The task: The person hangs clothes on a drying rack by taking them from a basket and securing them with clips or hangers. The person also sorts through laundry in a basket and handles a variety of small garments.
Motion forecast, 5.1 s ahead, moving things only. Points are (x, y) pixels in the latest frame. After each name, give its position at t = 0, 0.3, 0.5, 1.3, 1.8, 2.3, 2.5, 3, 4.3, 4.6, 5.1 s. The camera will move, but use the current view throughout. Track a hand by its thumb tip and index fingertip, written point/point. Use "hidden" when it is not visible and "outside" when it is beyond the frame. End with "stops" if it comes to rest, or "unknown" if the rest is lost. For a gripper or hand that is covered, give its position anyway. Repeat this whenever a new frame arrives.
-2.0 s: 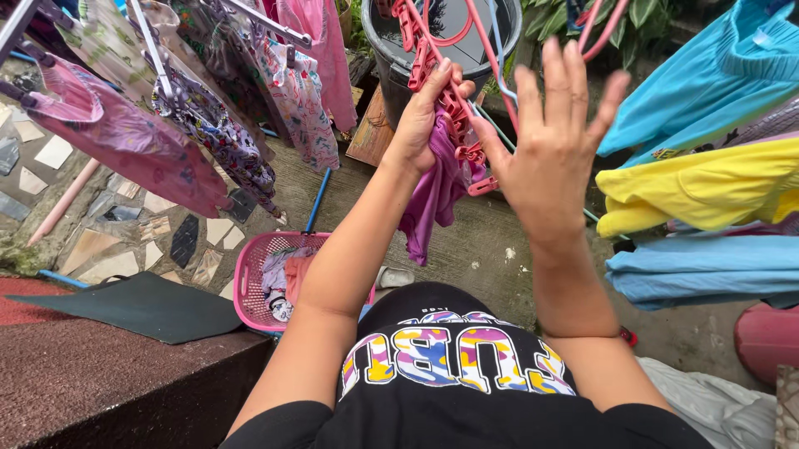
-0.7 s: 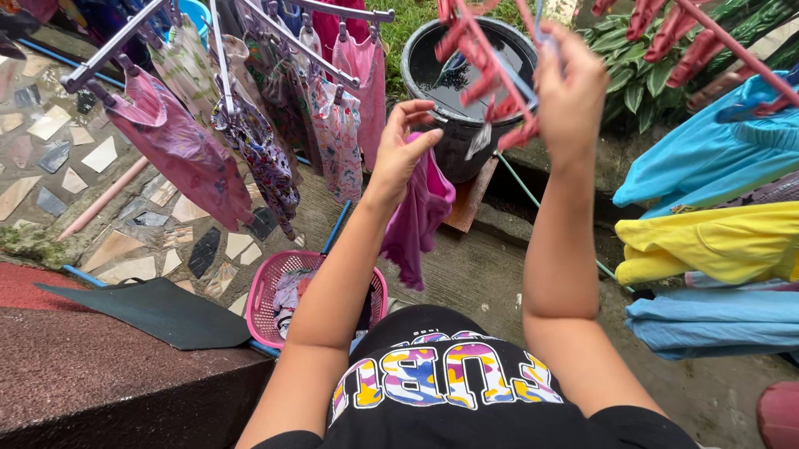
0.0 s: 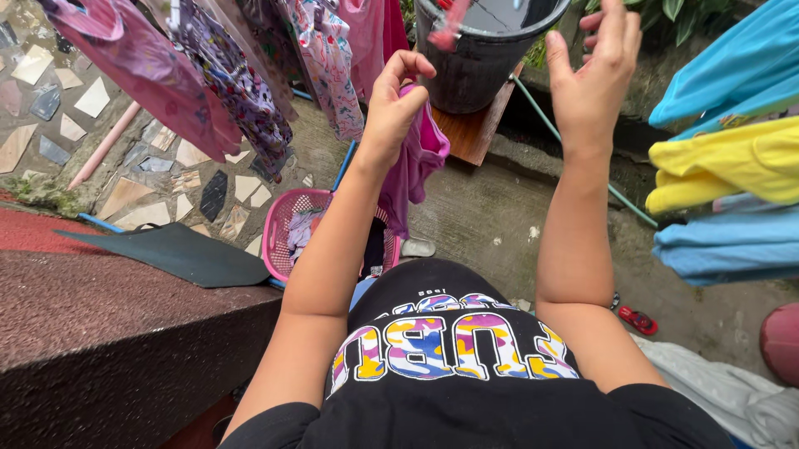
small magenta shirt: (416, 156) (402, 185) (404, 191) (530, 259) (557, 351) outside outside outside outside outside outside
left hand: (423, 93)/(427, 73) (411, 114)/(404, 104) (426, 141)/(423, 126) (479, 218)/(506, 208) (525, 318)/(545, 314) (538, 441)/(561, 448) outside outside outside outside outside
right hand: (554, 48)/(591, 2) (492, 92)/(502, 67) (447, 139)/(451, 108) (579, 262)/(575, 242) (613, 369)/(600, 354) outside outside outside outside outside outside

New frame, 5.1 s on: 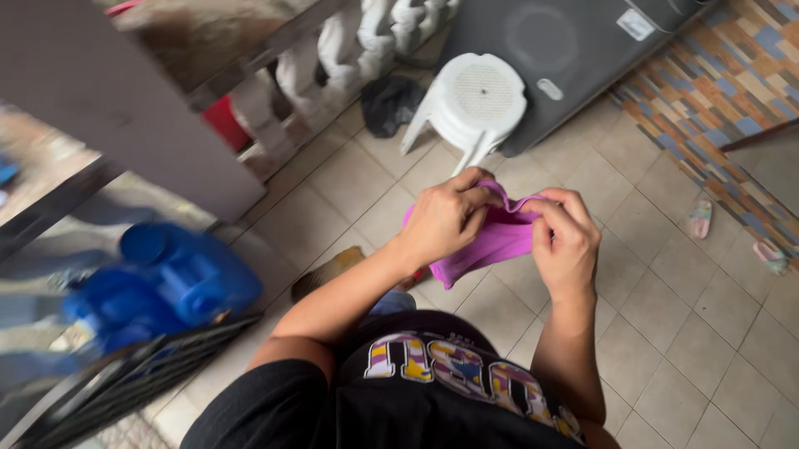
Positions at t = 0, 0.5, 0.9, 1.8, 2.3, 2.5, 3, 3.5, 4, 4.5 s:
small magenta shirt: (493, 237) (721, 64) outside outside outside outside outside outside outside outside
left hand: (482, 207)/(499, 200) (726, 25)/(781, 7) outside outside outside outside outside outside outside outside
right hand: (546, 212)/(530, 201) (783, 57)/(779, 38) outside outside outside outside outside outside outside outside

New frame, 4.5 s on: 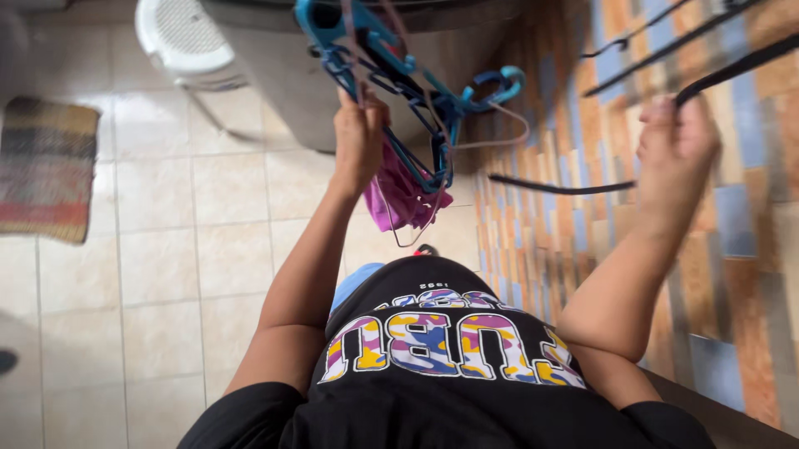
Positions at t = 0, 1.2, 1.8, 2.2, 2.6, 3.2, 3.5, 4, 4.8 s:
small magenta shirt: (402, 190) outside outside outside outside outside outside outside outside
bunch of blue plastic hangers: (399, 87) hidden hidden hidden hidden hidden outside outside outside
pale pink wire hanger: (418, 131) outside outside outside outside outside outside outside outside
dark blue plastic hanger: (393, 100) outside outside outside outside outside outside outside outside
left hand: (370, 93)/(366, 85) outside outside outside outside outside outside outside outside
right hand: (650, 99)/(638, 115) outside outside outside outside outside outside outside outside

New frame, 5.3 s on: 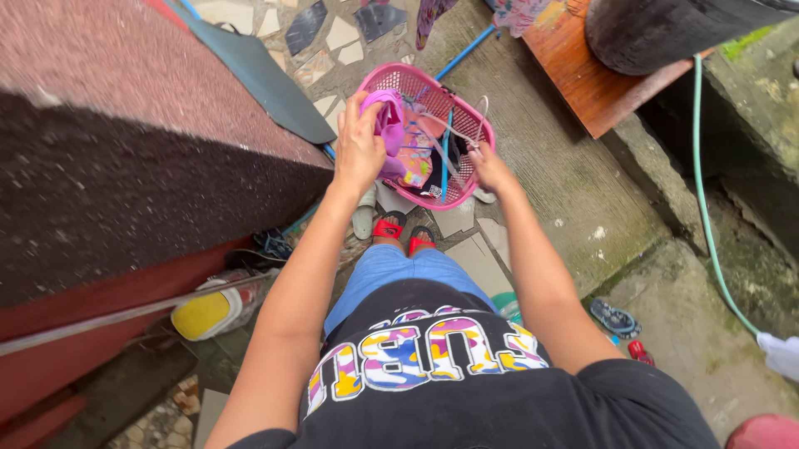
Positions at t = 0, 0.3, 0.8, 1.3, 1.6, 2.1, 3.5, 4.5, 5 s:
small magenta shirt: (388, 128) (395, 106) (512, 117) (451, 136) (384, 93) (457, 126) (564, 163) outside outside
pale pink wire hanger: (456, 140) (512, 129) (583, 113) (656, 101) (681, 83) (633, 111) (585, 92) outside hidden
left hand: (371, 139)/(380, 103) (370, 98)/(392, 63) (526, 83)/(537, 62) (553, 27)/(536, 26) (577, 46)/(560, 36) (515, 43)/(490, 37) (588, 89)/(571, 67) outside outside
right hand: (471, 153)/(473, 149) (554, 159)/(551, 140) (599, 115)/(602, 95) (528, 148)/(522, 122) (500, 137)/(508, 115) (531, 143)/(531, 124) (642, 211)/(655, 195) outside outside

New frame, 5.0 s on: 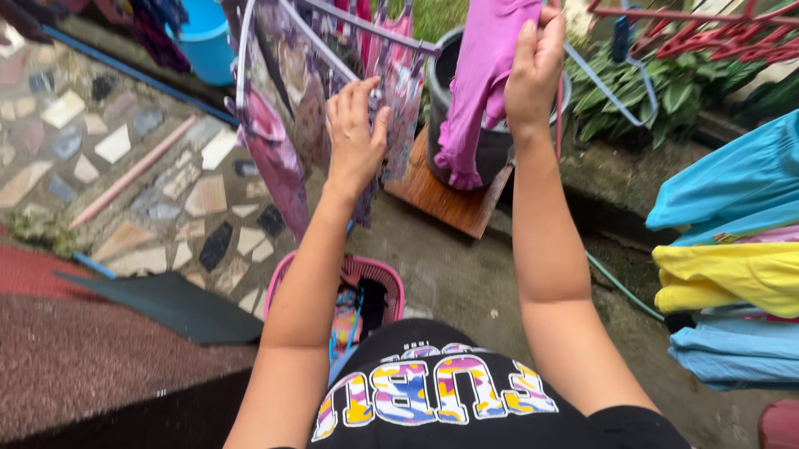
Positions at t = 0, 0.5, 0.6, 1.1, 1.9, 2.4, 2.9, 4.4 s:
small magenta shirt: (484, 81) hidden hidden hidden hidden hidden hidden (424, 161)
dark blue plastic hanger: hidden hidden (322, 309) (320, 313) (339, 306) (297, 300) (292, 305) (294, 243)
black plastic hanger: hidden hidden (333, 296) (339, 302) (382, 292) (377, 295) (385, 311) (385, 311)
peach printed garment: (345, 318) (345, 318) (345, 318) (345, 318) (345, 318) (345, 318) (332, 310) (321, 296)
left hand: (383, 110)/(375, 79) (314, 241)/(314, 234) (303, 278)/(305, 271) (294, 334)/(300, 324) (321, 323)/(320, 318) (297, 321)/(295, 319) (294, 330)/(290, 325) (306, 300)/(307, 292)
right hand: (533, 21)/(525, 17) (425, 229)/(418, 219) (402, 265)/(395, 259) (348, 322)/(350, 306) (388, 309)/(386, 310) (384, 318)/(384, 310) (331, 321)/(333, 318) (356, 284)/(355, 268)

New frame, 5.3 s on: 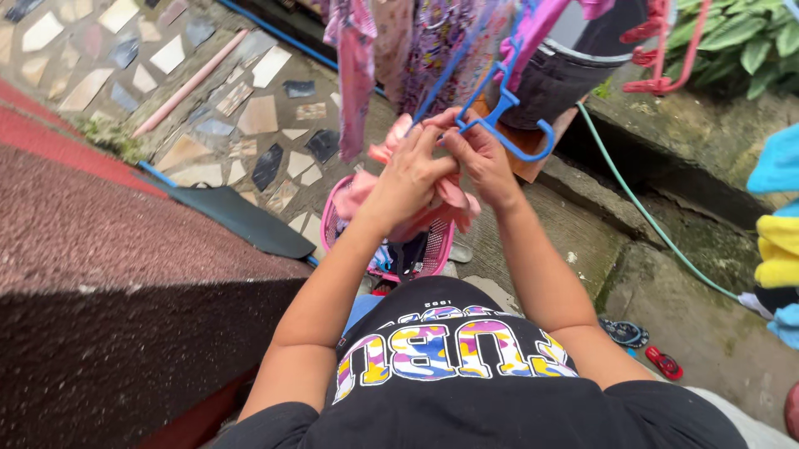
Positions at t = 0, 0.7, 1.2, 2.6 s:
dark blue plastic hanger: (489, 87) (535, 133) (511, 137) (544, 137)
peach printed garment: (406, 193) (448, 209) (467, 164) (448, 182)
left hand: (446, 176)/(452, 168) (465, 195)/(460, 182) (417, 142)/(422, 131) (514, 112)/(486, 107)
right hand: (449, 137)/(442, 115) (499, 184)/(503, 173) (509, 189)/(522, 179) (477, 213)/(468, 201)

